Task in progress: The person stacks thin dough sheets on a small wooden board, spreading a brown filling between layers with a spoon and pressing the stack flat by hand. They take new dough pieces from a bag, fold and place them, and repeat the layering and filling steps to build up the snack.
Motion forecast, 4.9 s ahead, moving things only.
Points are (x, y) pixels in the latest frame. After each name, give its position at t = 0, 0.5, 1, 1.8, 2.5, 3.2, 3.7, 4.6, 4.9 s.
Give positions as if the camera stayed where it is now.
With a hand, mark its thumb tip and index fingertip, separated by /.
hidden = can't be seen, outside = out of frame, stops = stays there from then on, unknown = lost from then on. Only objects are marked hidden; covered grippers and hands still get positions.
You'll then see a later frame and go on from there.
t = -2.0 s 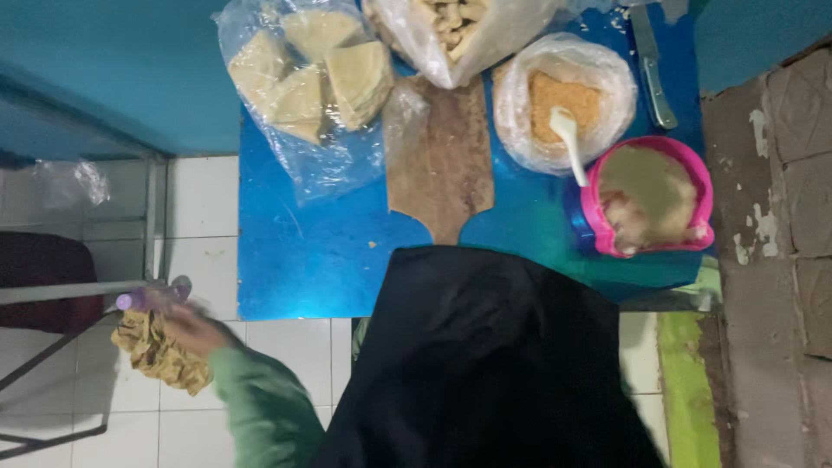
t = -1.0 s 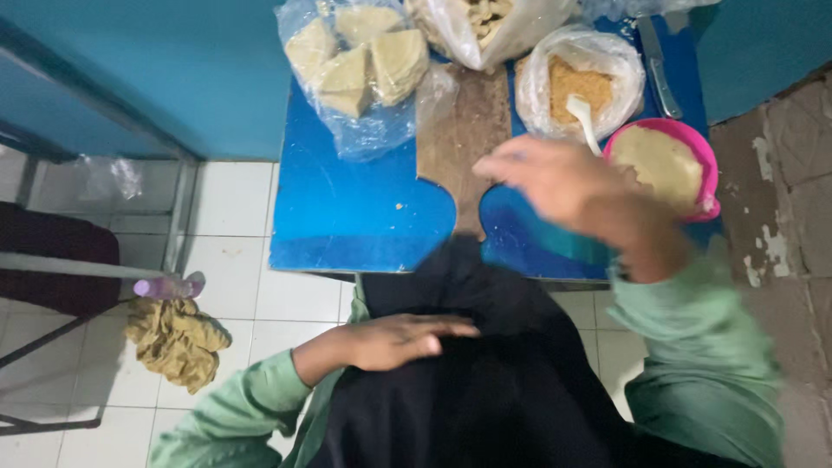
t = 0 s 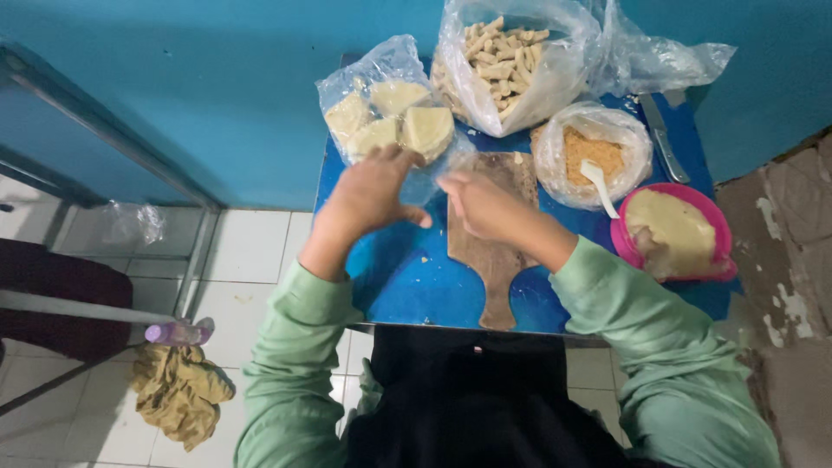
wooden cutting board: (494, 227) (494, 227) (494, 227) (494, 227) (497, 221) (502, 248) stops
small stack of dough sheets: hidden hidden hidden (412, 137) (564, 134) (519, 184) (514, 197) (500, 180) (500, 190)
left hand: (420, 205)/(411, 163) (391, 136)/(386, 131) (387, 132)/(380, 125) (373, 135)/(376, 128) (505, 195)/(495, 152) (500, 181)/(508, 155) (430, 195)/(421, 192) (487, 204)/(501, 171) (497, 198)/(513, 160)
right hand: (450, 197)/(435, 177) (390, 152)/(391, 147) (378, 128)/(381, 135) (425, 143)/(426, 138) (599, 121)/(591, 128) (552, 178)/(541, 181) (539, 184)/(532, 186) (505, 197)/(503, 174) (514, 194)/(516, 188)

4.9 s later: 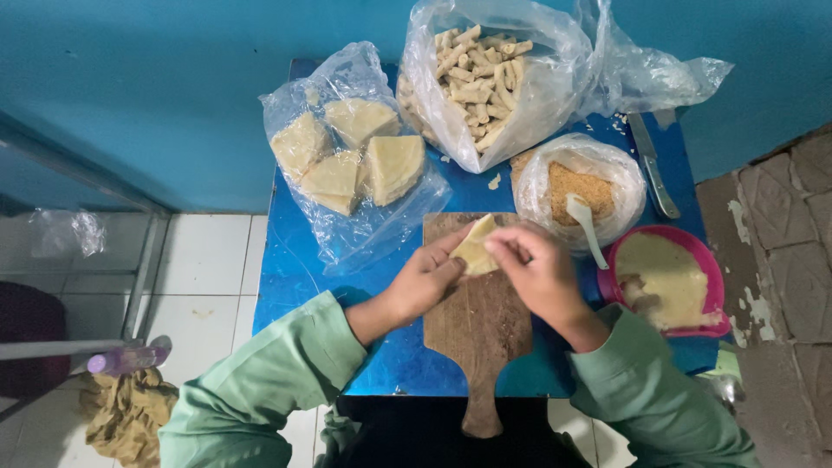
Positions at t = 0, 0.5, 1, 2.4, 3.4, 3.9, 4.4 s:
small stack of dough sheets: (476, 246) (419, 200) (429, 206) (470, 238) (431, 206) (440, 209) (471, 237)
left hand: (472, 261)/(490, 216) (409, 231)/(400, 188) (419, 231)/(414, 185) (471, 265)/(467, 211) (414, 218)/(407, 185) (412, 228)/(422, 197) (455, 236)/(467, 218)
right hand: (492, 246)/(494, 240) (484, 242)/(487, 239) (458, 264)/(463, 255) (482, 250)/(484, 240) (469, 275)/(467, 266) (453, 296)/(465, 268) (499, 241)/(504, 235)

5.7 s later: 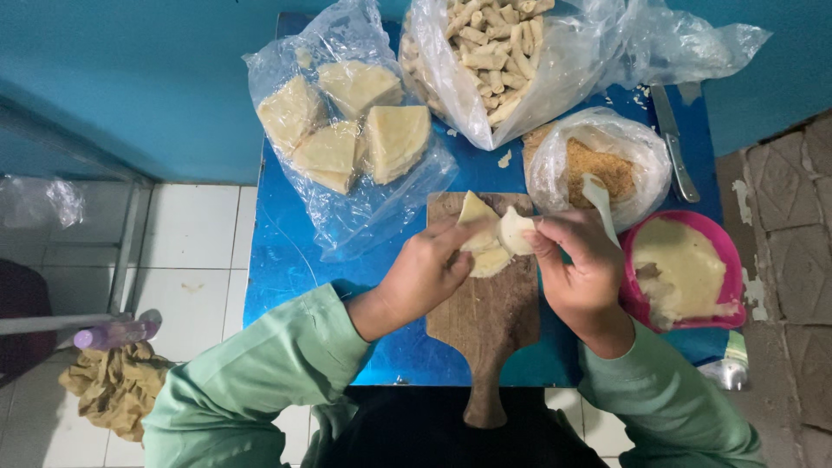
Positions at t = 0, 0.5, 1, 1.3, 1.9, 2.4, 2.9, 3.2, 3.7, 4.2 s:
small stack of dough sheets: (476, 218) (474, 220) (442, 196) (441, 199) (478, 225) (469, 227) (454, 218) (440, 210) (462, 224) (440, 227)
thin triangular dough sheet: (516, 230) (507, 233) (463, 277) (468, 268) stops
thin triangular dough sheet: hidden hidden hidden hidden hidden hidden (531, 213) (469, 270) (471, 285) (471, 285)
left hand: (468, 257)/(488, 218) (480, 261)/(476, 251) (432, 197)/(427, 195) (437, 200)/(432, 197) (448, 223)/(469, 213) (467, 246)/(470, 203) (445, 222)/(448, 200) (439, 211)/(440, 190) (448, 226)/(455, 203) (448, 222)/(462, 230)
right hand: (527, 231)/(538, 224) (523, 230)/(536, 222) (475, 272)/(476, 262) (482, 258)/(490, 242) (484, 256)/(486, 244) (485, 253)/(484, 242) (568, 207)/(563, 200) (493, 301)/(483, 287) (474, 314)/(486, 295) (508, 285)/(511, 278)

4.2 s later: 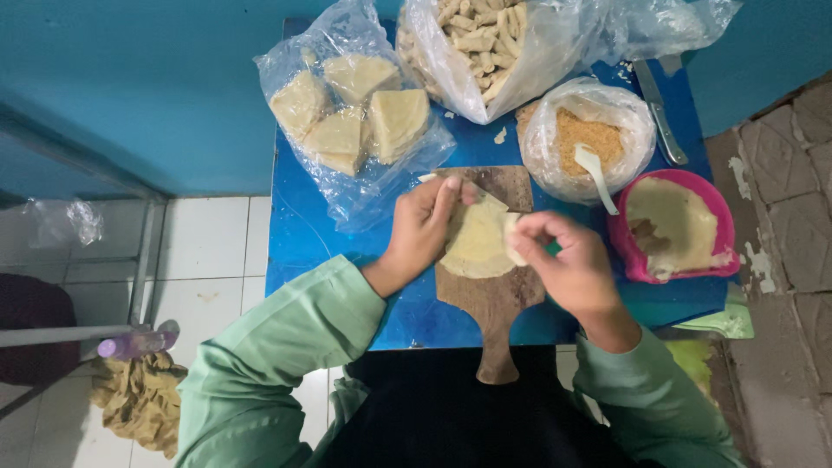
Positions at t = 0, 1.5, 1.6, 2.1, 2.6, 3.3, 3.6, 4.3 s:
small stack of dough sheets: (449, 190) (497, 369) (493, 358) (515, 346) (514, 363) (456, 360) (452, 349) (456, 326)
thin triangular dough sheet: (515, 239) (484, 256) stops
thin triangular dough sheet: hidden hidden hidden hidden (529, 347) (491, 284) stops
left hand: (455, 184)/(469, 192) (511, 397)/(478, 338) (502, 383)/(473, 329) (514, 368)/(499, 315) (515, 379)/(510, 331) (428, 361)/(436, 332) (427, 348)/(436, 325) (437, 336)/(439, 302)
right hand: (515, 240)/(517, 234) (513, 386)/(512, 372) (514, 379)/(511, 368) (536, 369)/(546, 353) (541, 344)/(536, 338) (513, 292)/(511, 285) (502, 309)/(495, 299) (527, 291)/(531, 279)

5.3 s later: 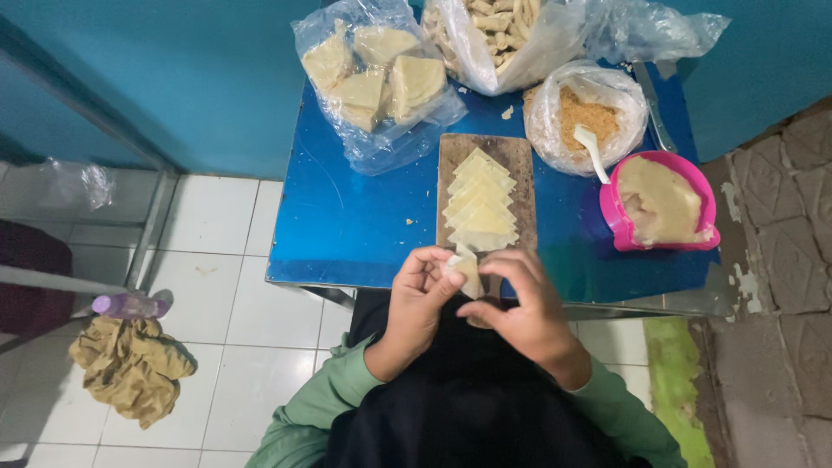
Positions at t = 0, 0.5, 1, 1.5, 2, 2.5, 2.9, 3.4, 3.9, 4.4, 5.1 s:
small stack of dough sheets: (465, 269) (454, 263) (445, 268) (430, 262) (406, 237) (403, 229) (423, 219) stops
thin triangular dough sheet: hidden (502, 255) (475, 278) (533, 246) (475, 234) (474, 235) (492, 252) stops
left hand: (457, 277)/(449, 256) (438, 265)/(442, 265) (456, 278)/(435, 265) (420, 272)/(409, 264) (410, 245)/(403, 232) (411, 244)/(403, 220) (491, 313)/(489, 269) (505, 343)/(502, 310) (506, 350)/(502, 316) (506, 352)/(502, 318) (452, 241)/(455, 211)
right hand: (464, 307)/(483, 266) (517, 258)/(502, 252) (478, 296)/(484, 273) (547, 249)/(547, 238) (481, 245)/(480, 236) (473, 257)/(471, 242) (576, 254)/(620, 212) (632, 262)/(647, 233) (626, 257)/(646, 237) (625, 262)/(644, 242) (576, 268)/(573, 238)

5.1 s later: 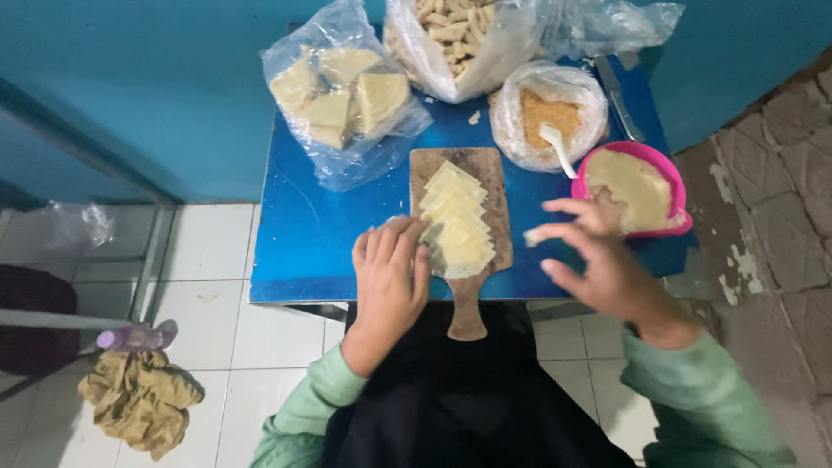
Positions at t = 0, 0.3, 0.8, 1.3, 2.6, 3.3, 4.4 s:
left hand: (422, 251)/(422, 221) (440, 242)/(432, 195) stops
right hand: (546, 266)/(539, 237) (495, 249)/(456, 231) (511, 231)/(467, 227) (488, 201)/(444, 192) (490, 187)/(443, 180) (466, 290)/(449, 244) (486, 165)/(441, 152)

